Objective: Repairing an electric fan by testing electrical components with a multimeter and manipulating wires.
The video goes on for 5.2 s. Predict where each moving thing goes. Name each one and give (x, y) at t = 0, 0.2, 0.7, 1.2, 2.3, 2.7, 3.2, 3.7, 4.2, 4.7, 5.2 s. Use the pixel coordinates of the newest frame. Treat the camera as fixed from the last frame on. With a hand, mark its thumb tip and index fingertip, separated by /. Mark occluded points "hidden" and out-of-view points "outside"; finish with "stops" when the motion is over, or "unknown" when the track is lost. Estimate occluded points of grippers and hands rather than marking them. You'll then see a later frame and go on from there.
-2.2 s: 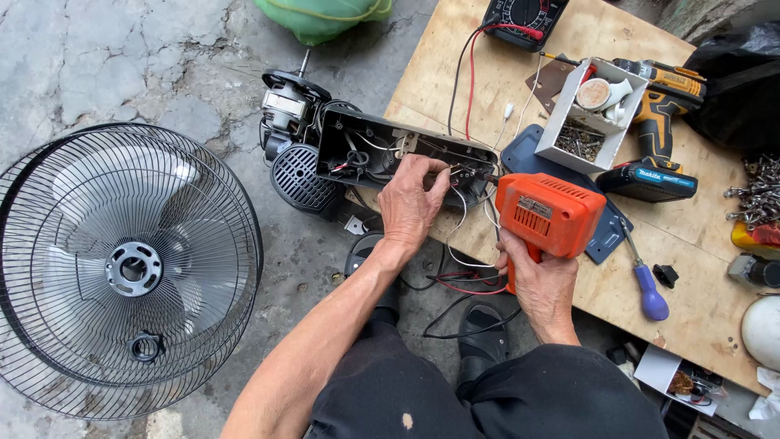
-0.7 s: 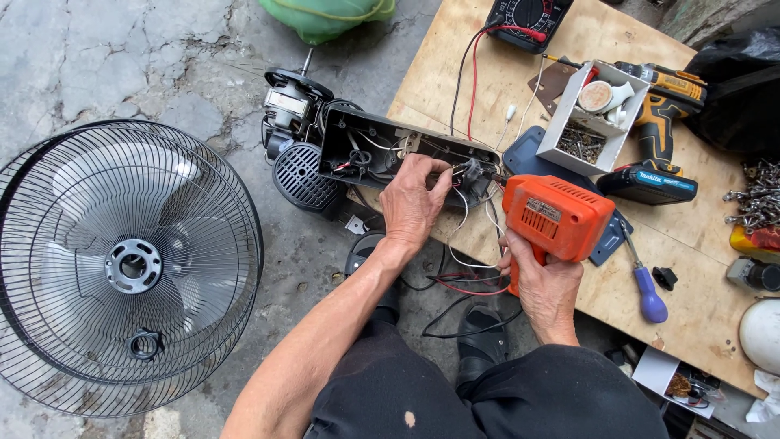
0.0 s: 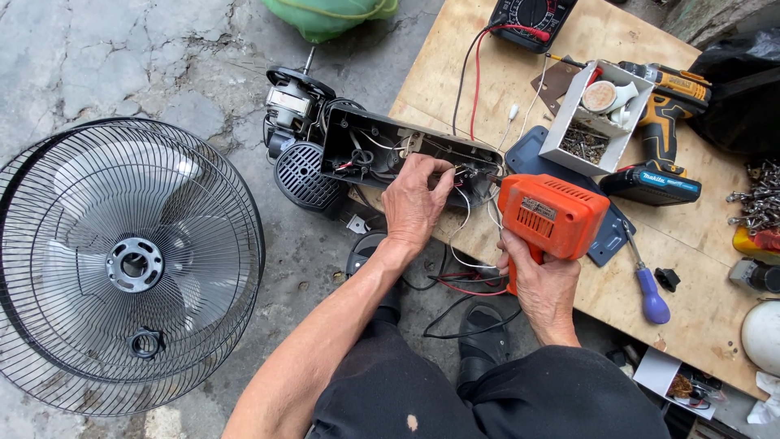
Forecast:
orange soldering gun: (547, 221) (547, 221) (557, 224) (550, 217) (565, 223) (552, 225) (553, 221) (630, 285) (616, 306) (607, 302) (605, 300)
right hand: (503, 229)/(505, 236) (503, 229)/(507, 235) (509, 231)/(509, 237) (505, 231)/(507, 232) (517, 229)/(513, 233) (508, 229)/(506, 234) (506, 226)/(505, 229) (596, 278)/(575, 290) (587, 303)/(563, 323) (587, 315)/(583, 329) (592, 312)/(573, 332)

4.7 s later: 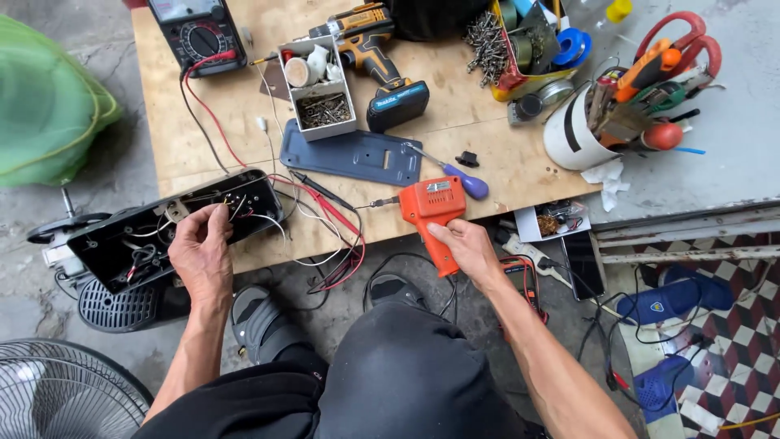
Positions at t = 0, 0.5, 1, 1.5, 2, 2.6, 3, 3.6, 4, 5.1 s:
yellow-handled wire stripper pliers: hidden hidden hidden hidden hidden hidden hidden (402, 117) (277, 191) (271, 221)
right hand: (431, 229)/(440, 241) (431, 224)/(437, 248) (427, 224)/(423, 249) (420, 233)/(426, 253) (462, 205)/(453, 207) outside outside/(564, 1) (410, 119)/(396, 102) (296, 205)/(302, 198) (264, 235)/(292, 236)

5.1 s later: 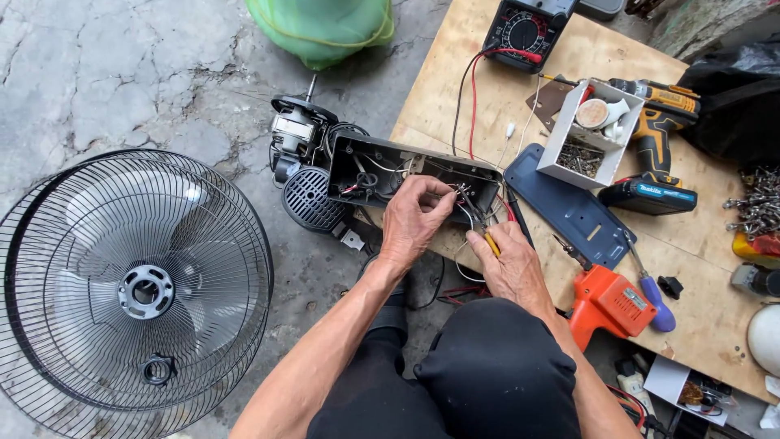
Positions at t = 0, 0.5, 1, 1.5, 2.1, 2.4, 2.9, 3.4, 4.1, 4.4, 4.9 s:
orange soldering gun: (608, 305) (608, 305) (608, 305) (608, 305) (608, 305) (608, 305) (608, 305) (608, 305) (608, 305) (610, 309) (643, 311)
yellow-handled wire stripper pliers: (483, 229) (478, 223) (478, 219) (482, 221) (490, 214) (491, 212) (623, 202) (694, 314) (687, 250) stops
right hand: (471, 237)/(488, 253) (465, 228)/(488, 247) (464, 226)/(484, 237) (466, 227)/(491, 247) (476, 218)/(494, 246) (481, 215)/(499, 242) (603, 201)/(587, 217) (745, 289)/(696, 295) (696, 307)/(689, 320) (597, 312)/(582, 306) (553, 306)/(567, 305)

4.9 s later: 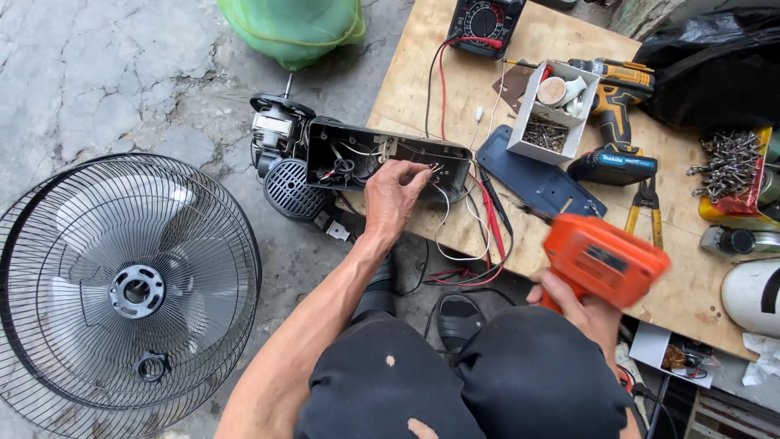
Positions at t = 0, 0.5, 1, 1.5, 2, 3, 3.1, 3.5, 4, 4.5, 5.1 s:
orange soldering gun: (602, 262) (598, 194) (624, 162) (624, 157) (543, 212) (510, 204) stops
right hand: (521, 266)/(537, 267) (538, 204)/(540, 217) (574, 186)/(570, 204) (576, 184)/(573, 201) (494, 223)/(499, 231) (478, 224)/(480, 229) stops

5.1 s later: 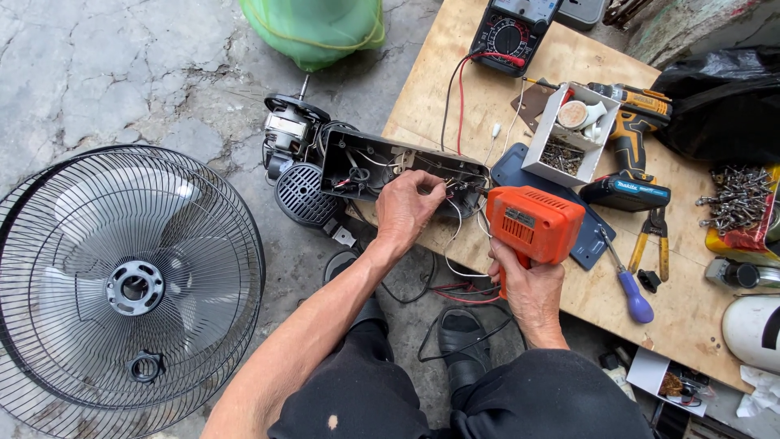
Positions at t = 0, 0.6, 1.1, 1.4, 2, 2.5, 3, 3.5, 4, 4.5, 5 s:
orange soldering gun: (531, 228) (534, 228) (533, 228) (532, 228) (551, 232) (584, 164) (580, 178) (542, 223) (546, 227) (555, 232) (549, 232)
right hand: (492, 241)/(493, 252) (493, 238)/(494, 248) (492, 240)/(493, 250) (491, 240)/(493, 248) (503, 241)/(506, 242) (525, 180)/(524, 198) (529, 186)/(528, 192) (501, 232)/(495, 238) (503, 237)/(498, 244) (513, 236)/(510, 242) (509, 241)/(502, 247)

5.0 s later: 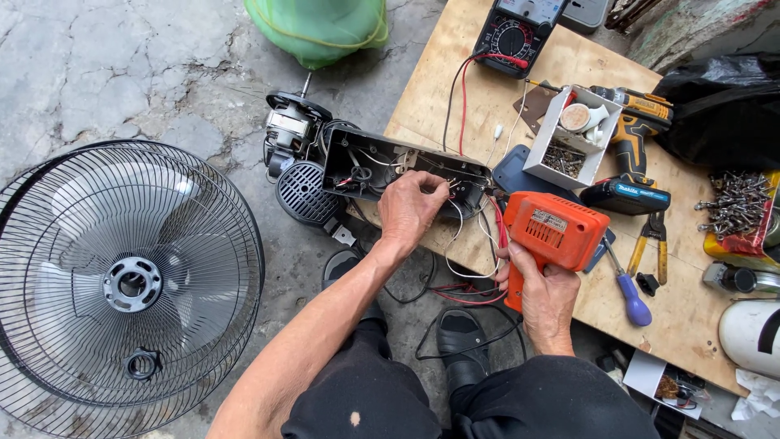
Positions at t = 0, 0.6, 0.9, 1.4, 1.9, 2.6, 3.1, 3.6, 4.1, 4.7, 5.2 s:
orange soldering gun: (551, 234) (556, 236) (560, 238) (564, 239) (568, 244) (562, 245) (547, 237) (586, 286) (597, 299) stops
thin white insulated wire: (446, 250) (446, 250) (446, 250) (446, 250) (446, 250) (446, 250) (446, 250) (459, 251) (469, 254) stops
left hand: (448, 186)/(443, 187) (447, 186)/(444, 187) (447, 186)/(444, 187) (449, 185)/(444, 186) (448, 187)/(444, 185) (447, 202)/(447, 194) (445, 196)/(439, 192) (467, 210)/(467, 198) (498, 221)/(503, 208) (491, 214)/(493, 205) (494, 215)/(495, 208)
right hand: (510, 242)/(503, 248) (514, 239)/(509, 247) (517, 240)/(511, 246) (522, 242)/(514, 250) (526, 248)/(517, 253) (520, 251)/(513, 256) (507, 249)/(503, 252) (532, 299)/(580, 251) (544, 312)/(595, 267) (530, 309)/(577, 272) (522, 311)/(565, 279)

